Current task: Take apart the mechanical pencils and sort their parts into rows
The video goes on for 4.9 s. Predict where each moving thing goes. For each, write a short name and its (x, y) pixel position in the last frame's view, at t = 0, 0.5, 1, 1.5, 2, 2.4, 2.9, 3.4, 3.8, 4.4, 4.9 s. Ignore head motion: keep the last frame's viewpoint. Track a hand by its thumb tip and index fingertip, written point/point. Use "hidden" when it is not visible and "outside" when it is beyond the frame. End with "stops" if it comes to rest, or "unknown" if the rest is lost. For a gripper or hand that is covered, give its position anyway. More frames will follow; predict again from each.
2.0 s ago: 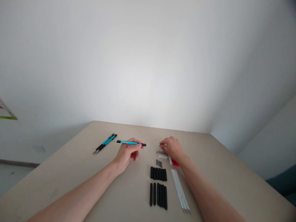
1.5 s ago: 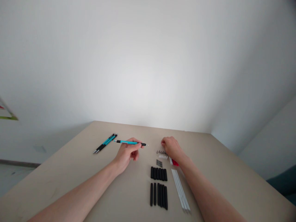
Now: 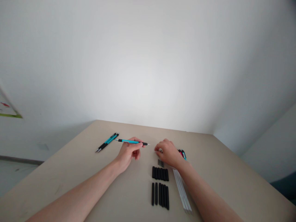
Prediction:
turquoise pen upper barrel with clip: (129, 141) (128, 141) (128, 142) (128, 141) (128, 141) (128, 142) (128, 142) (128, 142) (134, 145) (136, 142) (135, 141)
black rubber grip sleeve: (144, 144) (144, 144) (144, 143) (144, 143) (144, 143) (143, 144) (144, 144) (143, 144) (148, 150) stops
left hand: (144, 144)/(142, 144) (143, 143)/(142, 144) (143, 144)/(142, 144) (143, 144)/(142, 144) (143, 143)/(142, 144) (143, 144)/(142, 144) (143, 143)/(142, 144) (143, 144)/(143, 144) (148, 151)/(149, 150) (145, 143)/(144, 147) (144, 141)/(142, 148)
right hand: (159, 151)/(155, 153) (161, 148)/(156, 149) (160, 150)/(156, 149) (166, 149)/(156, 150) (169, 150)/(162, 152) (166, 153)/(159, 156) (166, 154)/(159, 157) (161, 153)/(158, 154) (150, 152)/(152, 159) (148, 147)/(148, 154) (147, 148)/(146, 155)

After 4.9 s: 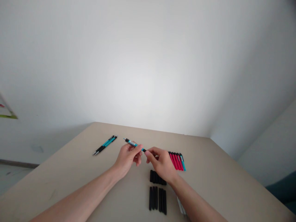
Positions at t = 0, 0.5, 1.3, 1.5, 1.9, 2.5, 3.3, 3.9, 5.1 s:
turquoise pen upper barrel with clip: (134, 144) (134, 143) (132, 141) (130, 140) (130, 138) (131, 138) (130, 138) (134, 140) (133, 144)
black rubber grip sleeve: (148, 154) (147, 152) (145, 150) (152, 155) (151, 149) (147, 175) (149, 178) stops
black pen lower barrel tube: hidden hidden hidden (143, 148) (138, 148) (138, 149) (138, 148) (145, 155) (148, 152)
left hand: (143, 145)/(140, 151) (145, 147)/(146, 151) (143, 144)/(144, 148) (139, 142)/(139, 144) (138, 140)/(137, 145) (138, 140)/(137, 145) (137, 141)/(137, 145) (143, 147)/(143, 151) (145, 148)/(145, 151)
right hand: (146, 152)/(145, 159) (146, 149)/(143, 160) (146, 150)/(142, 160) (146, 152)/(144, 160) (151, 152)/(151, 150) (149, 169)/(143, 173) (150, 171)/(146, 176) (145, 161)/(146, 166) (147, 152)/(145, 160)

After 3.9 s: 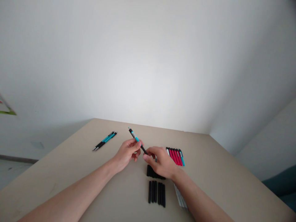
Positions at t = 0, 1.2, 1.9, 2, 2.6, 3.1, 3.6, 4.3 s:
turquoise pen upper barrel with clip: (134, 135) (133, 140) (132, 141) (133, 141) (134, 140) (134, 142) (124, 135) (126, 136)
black pen lower barrel tube: (144, 150) (147, 148) (148, 148) (148, 148) (147, 149) (151, 149) (153, 148) (154, 149)
left hand: (143, 142)/(143, 146) (145, 143)/(145, 146) (144, 142)/(142, 151) (145, 143)/(143, 150) (145, 143)/(143, 148) (145, 147)/(145, 147) (138, 136)/(135, 140) (140, 138)/(136, 142)
right hand: (144, 156)/(146, 161) (147, 148)/(145, 155) (146, 148)/(146, 154) (147, 147)/(146, 153) (147, 148)/(146, 156) (147, 149)/(144, 150) (149, 148)/(145, 147) (149, 147)/(146, 148)

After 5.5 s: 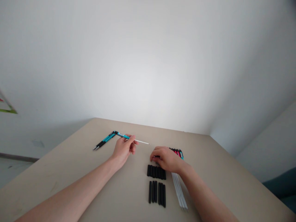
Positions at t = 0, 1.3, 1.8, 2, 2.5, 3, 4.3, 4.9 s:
black pen lower barrel tube: (156, 157) hidden hidden hidden (160, 146) (154, 158) (149, 191) (149, 191)
white ink refill: (140, 142) (140, 141) (139, 142) (139, 142) (140, 142) (139, 141) (138, 139) (145, 146)
right hand: (155, 159)/(151, 162) (164, 160)/(153, 163) (164, 156)/(155, 160) (162, 154)/(154, 157) (158, 147)/(151, 142) (151, 152)/(151, 153) (152, 189)/(140, 197) (152, 152)/(151, 149)

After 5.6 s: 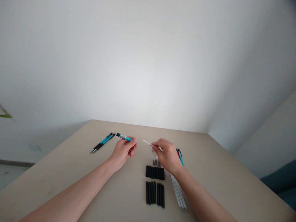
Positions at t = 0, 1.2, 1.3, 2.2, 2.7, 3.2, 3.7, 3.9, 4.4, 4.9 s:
turquoise pen upper barrel with clip: (124, 138) (126, 138) (127, 138) (133, 146) (142, 151) (158, 143) (150, 151) (150, 150) (150, 149) (157, 148)
white ink refill: (151, 145) (184, 189) (184, 190) (181, 189) stops
small white plastic click piece: hidden hidden hidden hidden hidden (142, 153) (142, 154) (141, 153) (140, 152) (152, 152)
left hand: (138, 138)/(136, 144) (140, 142)/(137, 145) (140, 142)/(137, 145) (146, 154)/(143, 155) (142, 161)/(142, 165) (144, 156)/(147, 158) (145, 157)/(145, 162) (144, 158)/(147, 160) (143, 157)/(147, 142) (143, 150)/(141, 142)
right hand: (154, 146)/(151, 147) (184, 180)/(187, 186) (184, 180)/(186, 186) (152, 154)/(145, 153) (142, 155)/(141, 154) (155, 145)/(152, 146) (145, 153)/(147, 158) (145, 153)/(147, 159) (143, 150)/(146, 156) (153, 150)/(157, 152)

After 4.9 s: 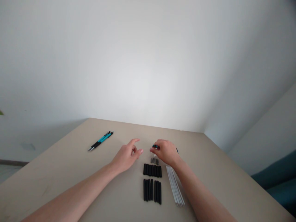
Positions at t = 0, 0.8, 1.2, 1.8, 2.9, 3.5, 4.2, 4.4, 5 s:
turquoise pen upper barrel with clip: (156, 147) (160, 149) (158, 150) (156, 150) (158, 155) (160, 153) (162, 155) (162, 155) (160, 147)
left hand: (142, 149)/(140, 141) (142, 149)/(141, 143) (143, 151)/(143, 146) (143, 151)/(144, 147) (145, 153)/(148, 153) (149, 155)/(153, 157) (147, 156)/(152, 155) (147, 156)/(153, 155) (149, 158)/(151, 151)
right hand: (152, 149)/(155, 151) (159, 152)/(157, 152) (156, 152)/(157, 154) (155, 152)/(155, 153) (160, 158)/(151, 158) (159, 156)/(158, 158) (162, 159)/(163, 162) (162, 159)/(163, 163) (161, 135)/(152, 142)

